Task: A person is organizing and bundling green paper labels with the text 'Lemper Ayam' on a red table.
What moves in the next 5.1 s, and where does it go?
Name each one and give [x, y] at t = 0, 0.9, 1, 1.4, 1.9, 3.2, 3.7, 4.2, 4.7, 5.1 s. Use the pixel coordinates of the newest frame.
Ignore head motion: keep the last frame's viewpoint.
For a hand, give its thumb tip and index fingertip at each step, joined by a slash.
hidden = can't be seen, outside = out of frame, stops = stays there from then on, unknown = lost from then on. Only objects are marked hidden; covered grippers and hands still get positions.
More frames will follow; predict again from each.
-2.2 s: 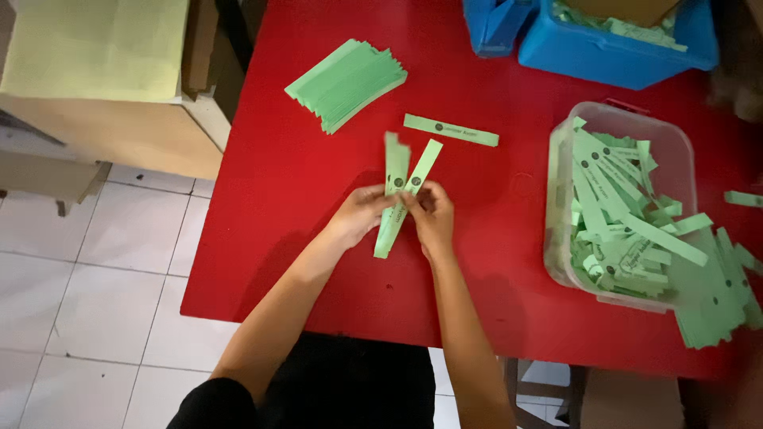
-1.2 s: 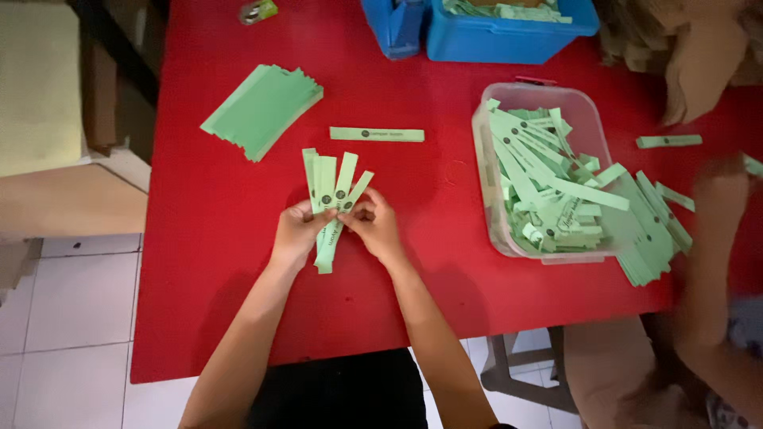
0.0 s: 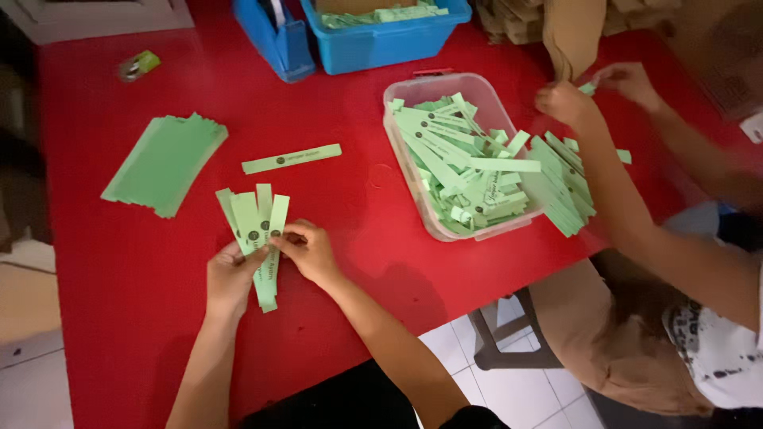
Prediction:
loose bunch of green paper labels: [256, 242] [255, 252] [253, 252] [252, 252] [235, 250] [241, 252] [242, 251] [243, 252] [241, 253] [236, 255]
aligned bundle of green paper labels: [275, 242] [276, 246] [278, 243] [288, 231] [264, 248] [270, 253] [271, 249] [275, 245] [286, 237] [281, 241]
left hand: [273, 249]/[265, 238] [274, 255]/[270, 245] [275, 256]/[272, 245] [266, 252]/[269, 245] [261, 249]/[258, 243] [259, 253]/[257, 242] [264, 251]/[262, 245] [265, 255]/[262, 244] [256, 252]/[258, 241] [261, 249]/[258, 242]
right hand: [272, 244]/[279, 237] [277, 252]/[283, 239] [279, 246]/[286, 238] [287, 234]/[292, 227] [266, 256]/[272, 237] [271, 258]/[277, 247] [271, 254]/[275, 242] [276, 250]/[280, 243] [284, 240]/[289, 237] [281, 246]/[284, 238]

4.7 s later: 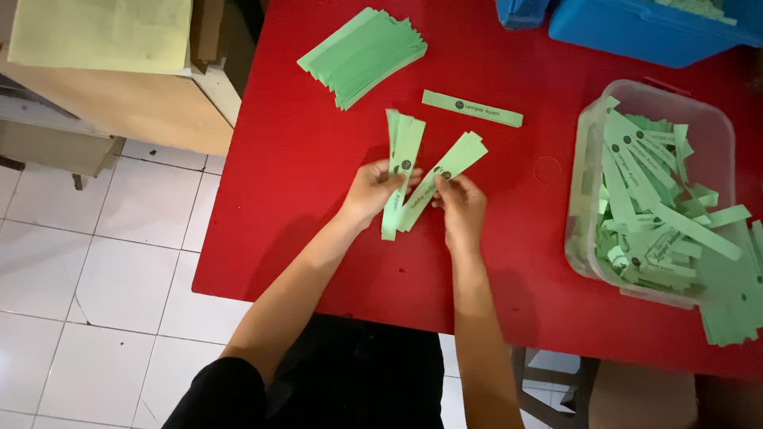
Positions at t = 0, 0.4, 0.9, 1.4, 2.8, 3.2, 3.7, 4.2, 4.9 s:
aligned bundle of green paper labels: [440, 181] [435, 182] [427, 183] [444, 181] [426, 185] [428, 186] [479, 190] [425, 186] [428, 184]
right hand: [438, 183]/[442, 183] [434, 187]/[438, 181] [425, 184]/[431, 178] [441, 185]/[446, 178] [425, 186]/[431, 178] [425, 185]/[431, 179] [473, 186]/[474, 179] [421, 186]/[429, 180] [423, 184]/[431, 177]

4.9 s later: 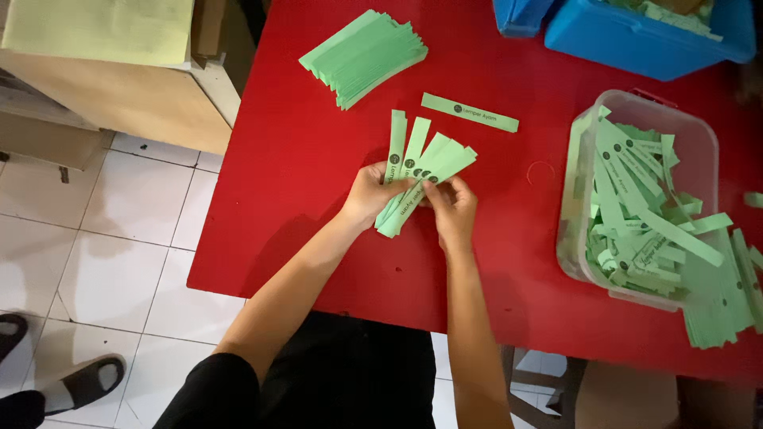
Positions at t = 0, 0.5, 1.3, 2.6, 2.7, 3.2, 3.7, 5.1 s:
right hand: [422, 185]/[430, 178] [427, 187]/[432, 184] [423, 185]/[430, 177] [426, 185]/[436, 179] [426, 184]/[436, 179] [430, 182]/[436, 179] [430, 182]/[438, 174] [440, 184]/[450, 179]

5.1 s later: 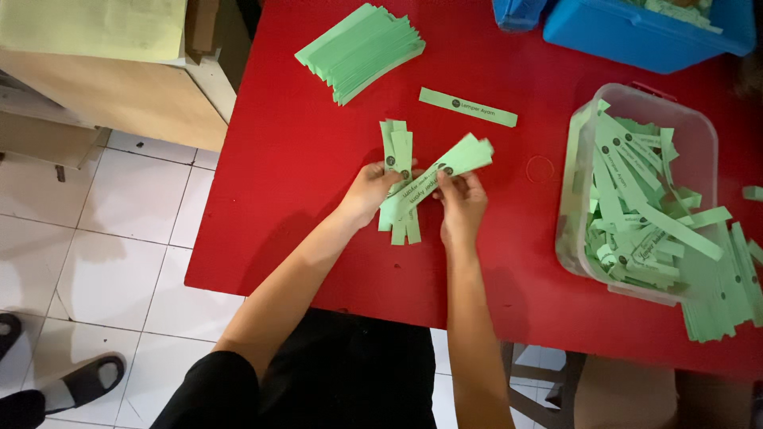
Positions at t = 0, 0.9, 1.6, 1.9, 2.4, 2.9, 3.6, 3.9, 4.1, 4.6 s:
loose bunch of green paper labels: [397, 179] [387, 167] [386, 164] [390, 167] [381, 157] [375, 163] stops
aligned bundle of green paper labels: [439, 176] [415, 188] [412, 188] [415, 186] [451, 179] [443, 175] [422, 182] [425, 174] [425, 173] [417, 171]
left hand: [411, 177]/[416, 174] [418, 179]/[411, 174] [413, 177]/[411, 168] [417, 181]/[415, 172] [389, 168]/[391, 161] [380, 160]/[382, 123] [386, 180]/[399, 181] [379, 176]/[390, 171] [381, 176]/[393, 170] [373, 172]/[381, 163]
right hand: [438, 180]/[448, 175] [410, 190]/[419, 185] [413, 193]/[424, 183] [414, 187]/[425, 174] [450, 179]/[454, 174] [446, 187]/[445, 181] [431, 197]/[426, 179] [464, 197]/[459, 170] [453, 199]/[452, 163] [453, 188]/[445, 175]

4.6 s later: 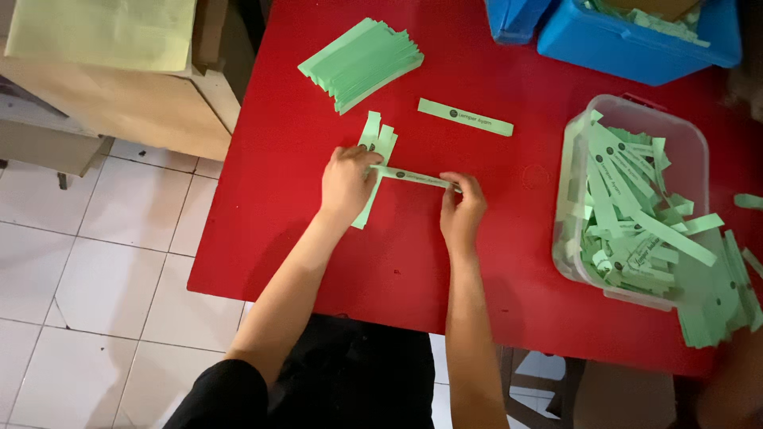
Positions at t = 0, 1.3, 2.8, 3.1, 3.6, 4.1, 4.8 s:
aligned bundle of green paper labels: [415, 178] [412, 172] [471, 111] [467, 113] stops
left hand: [371, 179]/[379, 170] [367, 173]/[371, 167] [434, 119]/[444, 86] [433, 117]/[443, 101] [426, 120]/[438, 91] [368, 164]/[362, 142] [366, 170]/[360, 135]
right hand: [449, 195]/[441, 182] [455, 194]/[448, 184] [495, 135]/[494, 105] [491, 131]/[488, 116] [489, 138]/[494, 108] [371, 191]/[394, 154] [370, 197]/[404, 147]

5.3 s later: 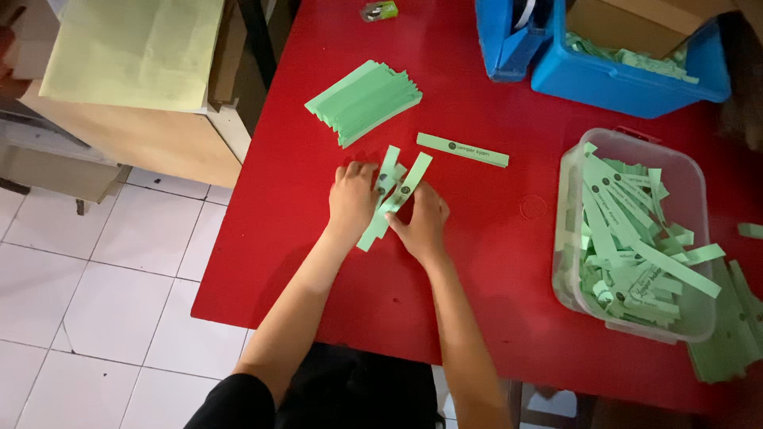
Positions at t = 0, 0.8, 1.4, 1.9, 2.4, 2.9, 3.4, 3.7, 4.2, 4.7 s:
loose bunch of green paper labels: [386, 199] [390, 203] [391, 188] [390, 184] [397, 193] [401, 198] [409, 203] [409, 210] [409, 211] [394, 194]
single green paper label: hidden hidden hidden hidden hidden [401, 184] [411, 192] [412, 196] [420, 184] [441, 182]
left hand: [376, 199]/[375, 177] [396, 219]/[383, 184] [381, 212]/[388, 186] [381, 211]/[382, 175] [405, 198]/[403, 193] [405, 196]/[409, 200] [413, 206]/[414, 196] [417, 212]/[418, 202] [420, 213]/[420, 202] [406, 194]/[401, 186]
right hand: [388, 222]/[411, 191] [411, 205]/[422, 181] [390, 193]/[419, 161] [387, 198]/[397, 176] [406, 194]/[431, 169] [401, 204]/[417, 195] [413, 200]/[420, 189] [416, 197]/[423, 192] [423, 194]/[426, 194] [437, 195]/[438, 191]

